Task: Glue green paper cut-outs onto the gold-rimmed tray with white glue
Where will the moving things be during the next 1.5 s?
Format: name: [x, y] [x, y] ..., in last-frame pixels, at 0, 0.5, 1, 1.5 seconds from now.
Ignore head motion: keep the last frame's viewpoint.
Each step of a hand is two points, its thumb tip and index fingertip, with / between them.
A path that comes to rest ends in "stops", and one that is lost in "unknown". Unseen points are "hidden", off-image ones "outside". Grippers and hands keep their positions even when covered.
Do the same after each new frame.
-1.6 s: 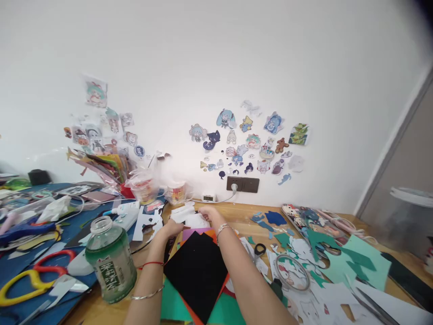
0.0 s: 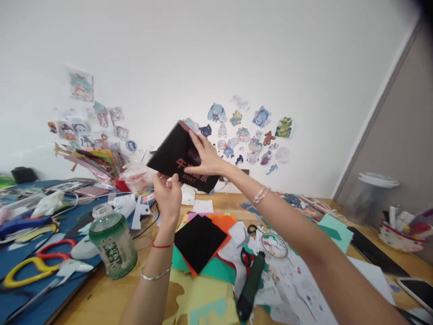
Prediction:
black eyeshadow palette: [184, 160] [227, 207] [233, 257] [236, 255]
left hand: [176, 173]/[168, 170] [217, 215]/[211, 207] [212, 286]/[215, 260] [215, 268]/[220, 257]
right hand: [187, 169]/[190, 131] [253, 229]/[236, 218] [261, 283]/[248, 279] [265, 288]/[253, 282]

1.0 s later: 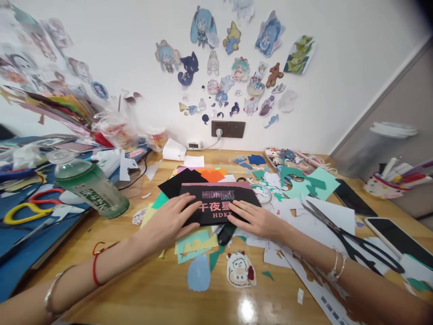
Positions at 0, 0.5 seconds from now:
left hand: [196, 223]/[199, 204] [198, 210]/[205, 202]

